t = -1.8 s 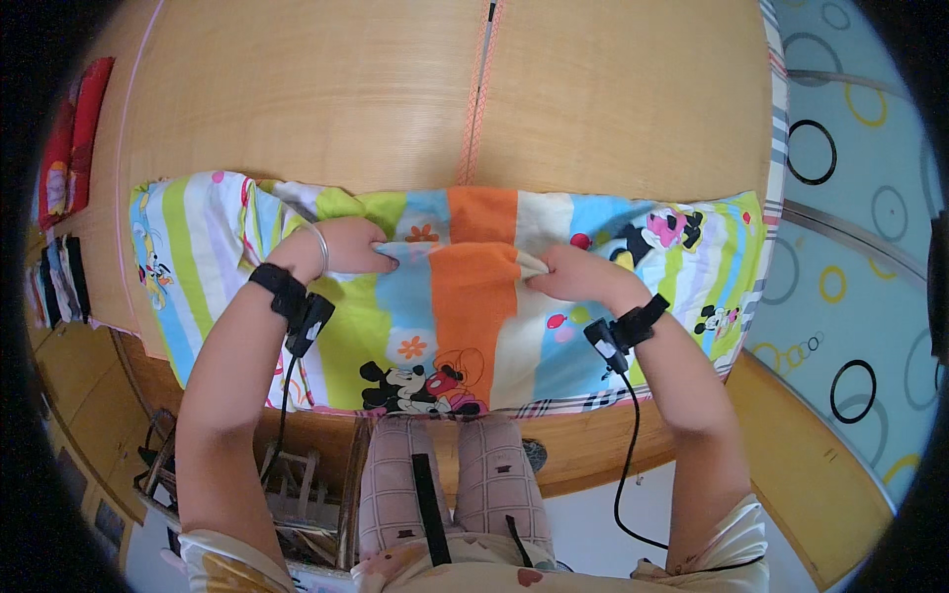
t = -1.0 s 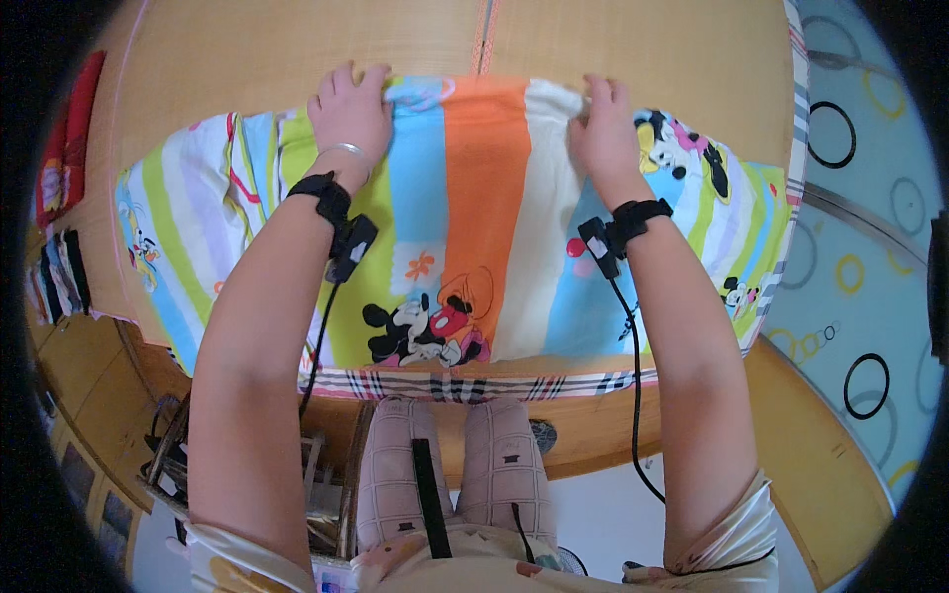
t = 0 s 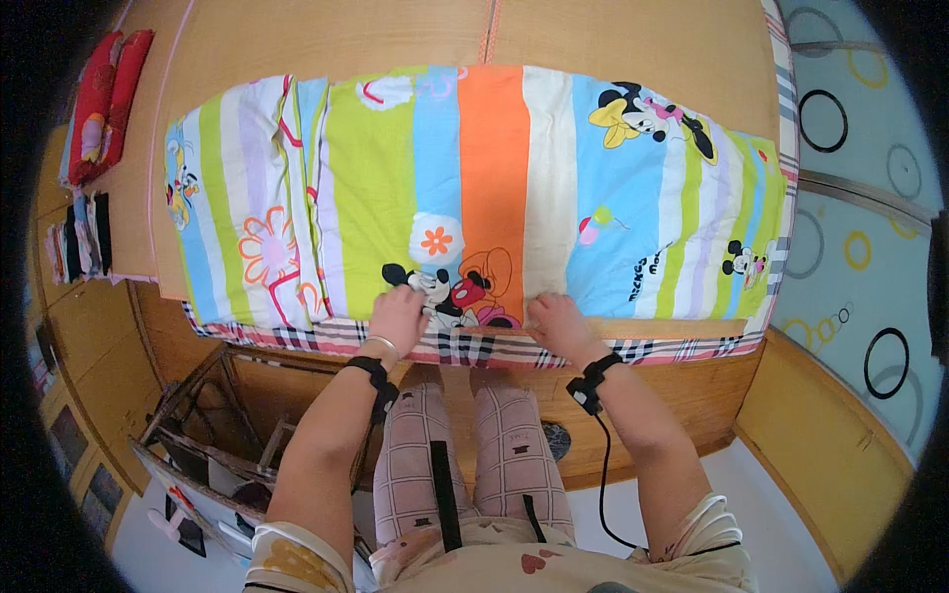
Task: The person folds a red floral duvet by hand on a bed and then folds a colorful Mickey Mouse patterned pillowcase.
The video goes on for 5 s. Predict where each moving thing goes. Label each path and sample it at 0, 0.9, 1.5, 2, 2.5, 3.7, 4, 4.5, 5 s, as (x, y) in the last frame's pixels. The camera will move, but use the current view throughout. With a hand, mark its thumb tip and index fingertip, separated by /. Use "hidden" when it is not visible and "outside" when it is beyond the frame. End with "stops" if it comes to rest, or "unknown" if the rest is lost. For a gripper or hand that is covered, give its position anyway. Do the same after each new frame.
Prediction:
striped Mickey Mouse pillowcase: (482, 200) (508, 207) (577, 206) (629, 223) (673, 239) (682, 246) (670, 244) (710, 252) (641, 243)
left hand: (420, 317)/(417, 304) (450, 319)/(452, 303) (611, 296)/(611, 287) (629, 325)/(630, 309) (671, 310)/(667, 306) (655, 332)/(648, 330) (655, 331)/(647, 330) (668, 351)/(669, 345) (657, 334)/(654, 325)
right hand: (542, 323)/(536, 309) (624, 325)/(634, 311) (676, 291)/(675, 283) (705, 308)/(710, 301) (747, 294)/(746, 293) (777, 238)/(776, 238) (772, 242)/(771, 243) (787, 267)/(790, 255) (738, 291)/(734, 289)

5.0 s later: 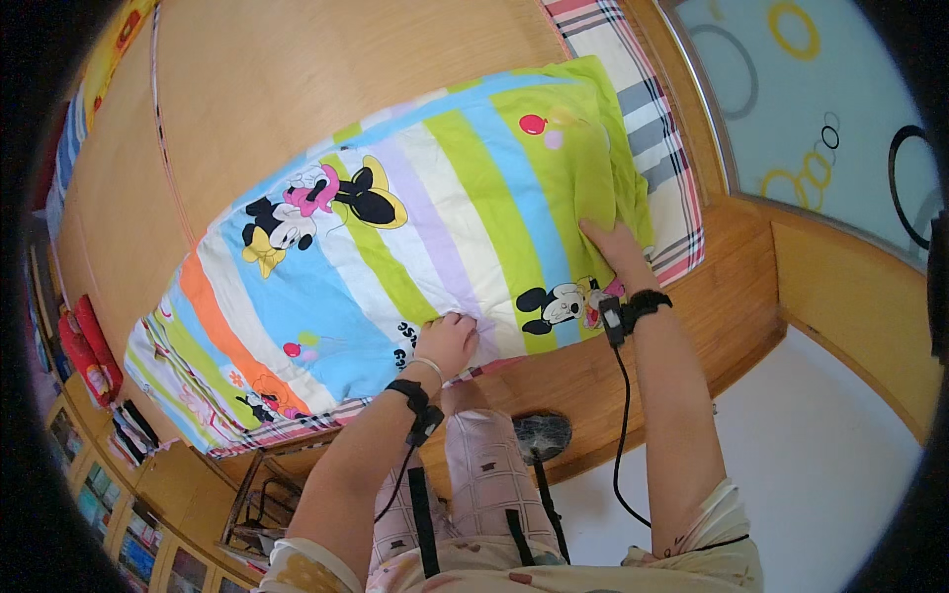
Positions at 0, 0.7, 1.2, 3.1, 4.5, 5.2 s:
striped Mickey Mouse pillowcase: (378, 267) (389, 264) (379, 255) (322, 295) (287, 311) (211, 381)
left hand: (475, 341)/(471, 330) (334, 186)/(324, 163) (354, 175)/(344, 146) (394, 374)/(389, 366) (366, 358)/(386, 366) (180, 333)/(196, 313)
right hand: (592, 219)/(601, 211) (553, 134)/(549, 102) (553, 133)/(571, 93) (585, 275)/(590, 261) (498, 337)/(498, 307) (307, 450)/(294, 430)

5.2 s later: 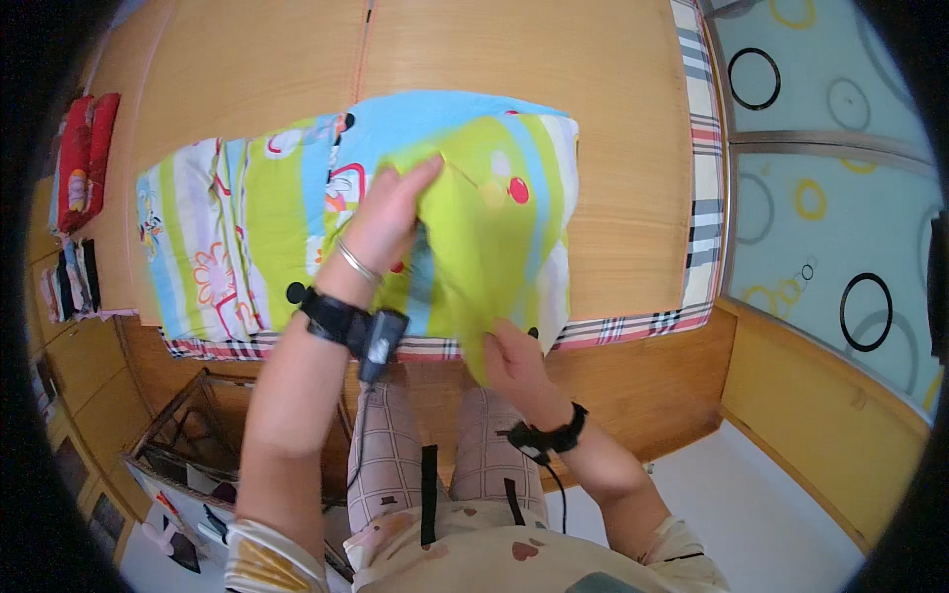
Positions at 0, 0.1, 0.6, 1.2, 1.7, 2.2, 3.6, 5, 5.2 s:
striped Mickey Mouse pillowcase: (400, 230) (354, 218) (344, 227) (335, 228) (315, 232) (314, 232) (350, 231) (394, 208) (399, 210)
left hand: (430, 160)/(445, 158) (337, 93)/(350, 84) (382, 308)/(364, 290) (359, 291)/(351, 292) (355, 312)/(343, 303) (355, 335)/(348, 338) (402, 323)/(400, 319) (447, 228)/(440, 192) (465, 198)/(468, 161)
right hand: (477, 342)/(470, 319) (378, 311)/(367, 275) (455, 320)/(459, 288) (453, 333)/(456, 324) (372, 161)/(393, 130) (383, 130)/(383, 111) (422, 161)/(428, 148) (473, 251)/(477, 212) (463, 250)/(465, 212)

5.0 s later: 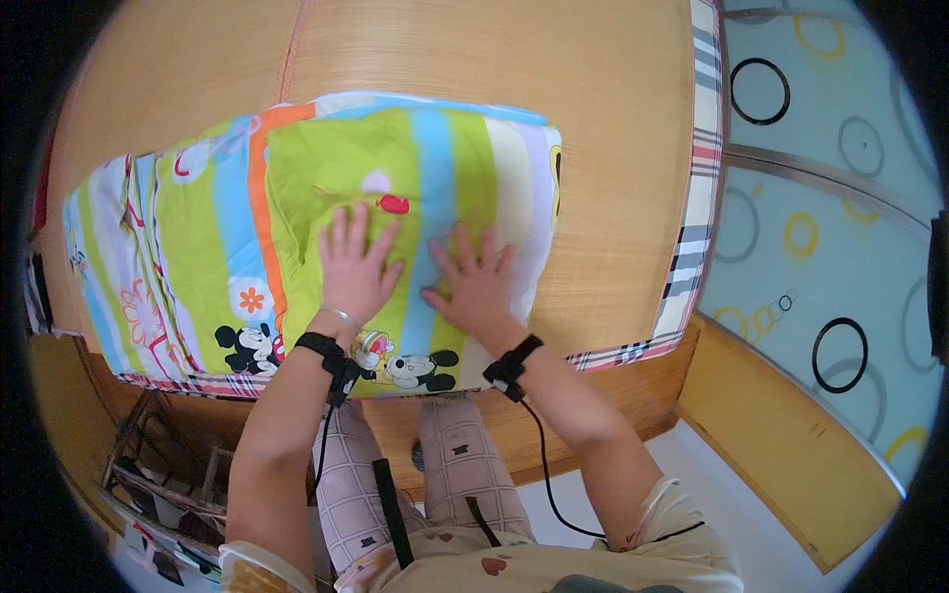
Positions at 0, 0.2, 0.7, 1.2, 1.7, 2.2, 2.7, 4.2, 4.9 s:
striped Mickey Mouse pillowcase: (334, 237) (339, 239) (350, 235) (314, 252) (245, 266) (173, 268) (167, 274) (183, 265) (193, 264)
left hand: (398, 263)/(391, 218) (423, 223)/(429, 177) (359, 192)/(331, 148) (366, 349)/(335, 316) (344, 405)/(333, 370) (234, 364)/(241, 356) (213, 376)/(226, 374) (217, 333)/(224, 330) (225, 358)/(232, 352)
right hand: (429, 290)/(437, 242) (418, 285)/(421, 240) (478, 289)/(517, 258) (490, 330)/(492, 311) (278, 425)/(271, 354) (198, 333)/(180, 291) (193, 262)/(160, 216) (228, 403)/(215, 397) (261, 378)/(241, 360)

